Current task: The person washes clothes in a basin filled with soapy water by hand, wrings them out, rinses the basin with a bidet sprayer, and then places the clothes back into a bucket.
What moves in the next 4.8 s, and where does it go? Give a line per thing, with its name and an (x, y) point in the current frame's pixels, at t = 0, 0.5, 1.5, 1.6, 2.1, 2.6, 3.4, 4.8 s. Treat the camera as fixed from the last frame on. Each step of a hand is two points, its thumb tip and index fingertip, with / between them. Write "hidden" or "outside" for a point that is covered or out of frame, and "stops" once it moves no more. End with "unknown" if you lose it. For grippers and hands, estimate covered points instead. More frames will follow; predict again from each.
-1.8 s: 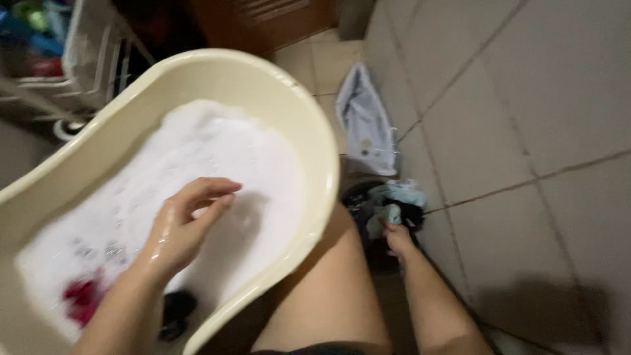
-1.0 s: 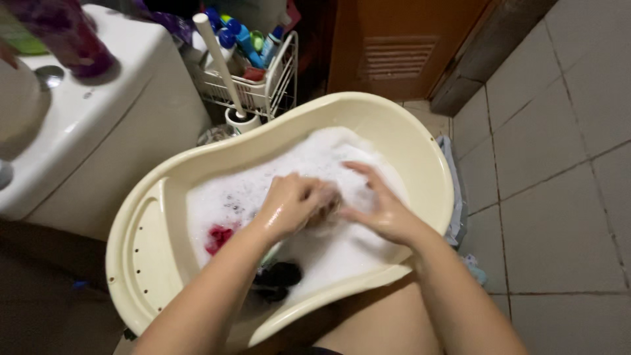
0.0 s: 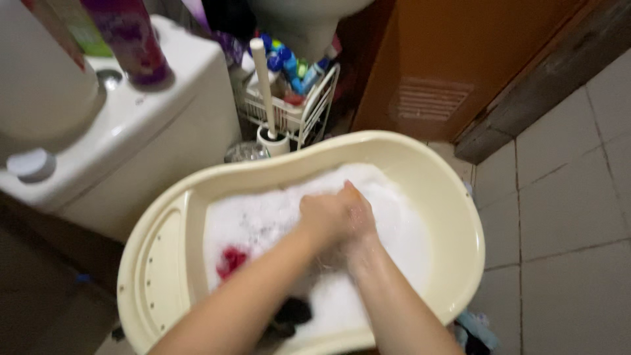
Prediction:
orange and white garment: (337, 225) (319, 203) (322, 194) (325, 244) (320, 206) (334, 209) (352, 198) (349, 216)
left hand: (353, 208)/(350, 197) (287, 151)/(305, 158) (362, 213)/(342, 204) (351, 193)/(341, 200) (360, 188)/(351, 195) (309, 166)/(324, 167) (345, 240)/(335, 185) (343, 238)/(334, 223)
right hand: (346, 181)/(328, 186) (327, 196)/(311, 189) (356, 173)/(322, 184) (346, 191)/(323, 192) (353, 181)/(332, 184) (355, 176)/(321, 178) (347, 190)/(362, 168) (352, 179)/(351, 207)

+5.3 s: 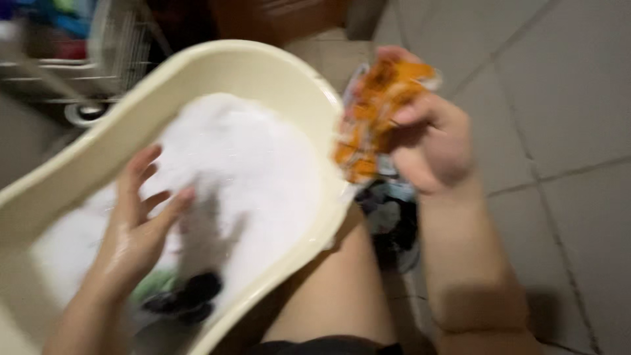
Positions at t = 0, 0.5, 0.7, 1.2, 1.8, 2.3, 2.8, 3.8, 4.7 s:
orange and white garment: (380, 113) (401, 220) (402, 220) (404, 230) stops
black garment: (189, 296) (189, 296) (189, 296) (196, 286) (162, 208) (247, 186) (187, 206) (126, 164) (256, 207)
left hand: (191, 194)/(154, 146) (239, 188)/(232, 173) (231, 198)/(231, 180) (209, 254)/(206, 244) (120, 143)/(116, 137) (228, 195)/(223, 176) (211, 147)/(208, 130) (51, 101)/(5, 69) (241, 198)/(243, 187)
right hand: (404, 114)/(385, 60) (388, 218)/(410, 210) (380, 219)/(399, 207) (379, 139)/(378, 130) (242, 151)/(233, 108) (307, 166)/(288, 153) (259, 155)/(247, 111) (311, 97)/(266, 100) (274, 198)/(267, 185)

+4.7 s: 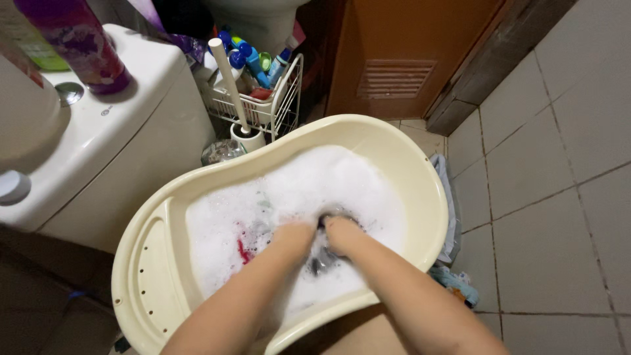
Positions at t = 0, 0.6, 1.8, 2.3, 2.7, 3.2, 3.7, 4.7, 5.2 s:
black garment: (323, 242) (340, 175) (332, 165) (333, 182) (335, 201) (327, 199) (348, 187) (416, 310) hidden
green garment with pink trim: (275, 222) (275, 222) (275, 222) (275, 222) (275, 222) (275, 222) (275, 222) (275, 222) (308, 250)
left hand: (308, 231)/(311, 223) (363, 155)/(351, 116) (314, 185)/(303, 136) (325, 183)/(328, 147) (348, 208)/(347, 185) (334, 161)/(327, 174) (356, 157)/(345, 159) (322, 214)/(324, 206) (314, 232)/(315, 224)
right hand: (333, 241)/(329, 228) (363, 125)/(379, 80) (380, 159)/(384, 122) (321, 207)/(315, 183) (314, 220)/(310, 209) (301, 203)/(306, 192) (318, 201)/(342, 168) (414, 305)/(429, 290) (398, 220)/(402, 199)

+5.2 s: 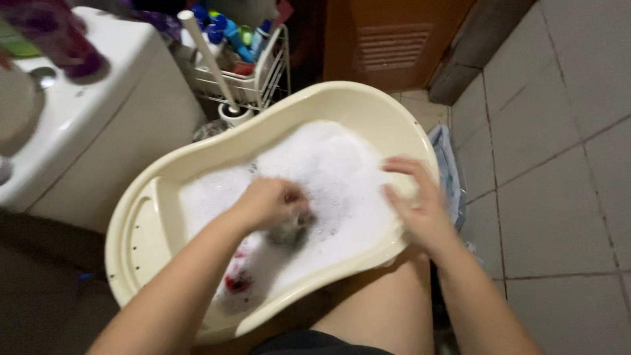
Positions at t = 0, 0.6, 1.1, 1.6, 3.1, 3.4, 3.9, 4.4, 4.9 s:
green garment with pink trim: (289, 225) (326, 192) (311, 202) (298, 186) (296, 185) (302, 212) (281, 156) (291, 158) (303, 156)
left hand: (301, 209)/(303, 201) (318, 181)/(308, 154) (296, 160)/(298, 143) (242, 152)/(262, 135) (259, 187)/(262, 159) (282, 219)/(290, 184) (278, 131)/(279, 82) (234, 110)/(209, 56) (316, 190)/(312, 155)
right hand: (383, 191)/(387, 169) (332, 168)/(328, 166) (331, 184)/(326, 198) (342, 171)/(349, 188) (344, 179)/(349, 158) (325, 225)/(321, 199) (335, 105)/(304, 77) (311, 168)/(300, 141) (314, 139)/(323, 105)

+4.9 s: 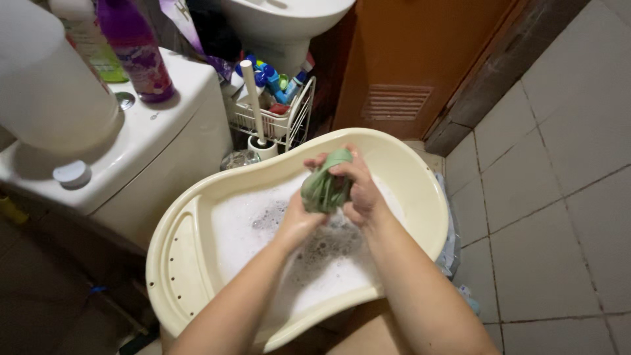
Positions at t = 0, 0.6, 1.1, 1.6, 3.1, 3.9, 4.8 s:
green garment with pink trim: (326, 184) (328, 199) (313, 201) (314, 210) hidden (444, 265) (444, 265)
pale mint-blue garment: hidden hidden hidden hidden (267, 234) (306, 206) (315, 179)
left hand: (328, 217)/(324, 186) (317, 210)/(301, 178) (329, 217)/(330, 201) (312, 167)/(310, 185) (257, 242)/(259, 232) (310, 144)/(304, 139) (277, 196)/(292, 132)
right hand: (335, 171)/(341, 143) (320, 227)/(315, 216) (292, 239)/(295, 243) (289, 211)/(294, 213) (426, 261)/(429, 254) (307, 206)/(317, 162) (362, 203)/(341, 156)

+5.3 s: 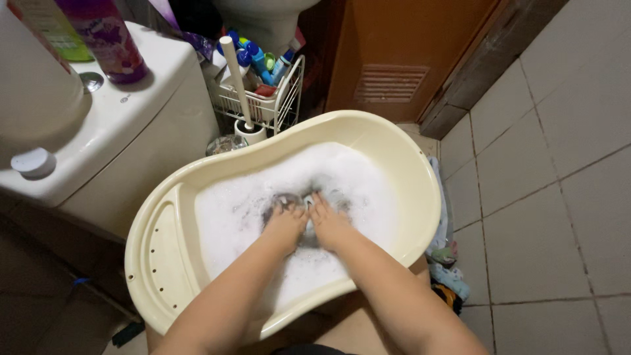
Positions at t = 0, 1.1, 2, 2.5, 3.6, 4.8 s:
pale mint-blue garment: (307, 212) (302, 168) (330, 178) (315, 190) (436, 289) (433, 296)
left hand: (289, 238)/(309, 207) (271, 176)/(270, 156) (322, 184)/(312, 149) (334, 179)/(336, 184) (342, 195)/(341, 201) (389, 194)/(387, 197)
right hand: (323, 232)/(309, 200) (336, 175)/(314, 149) (319, 199)/(312, 193) (284, 206)/(285, 211) (425, 297)/(454, 289) (449, 268)/(440, 265)

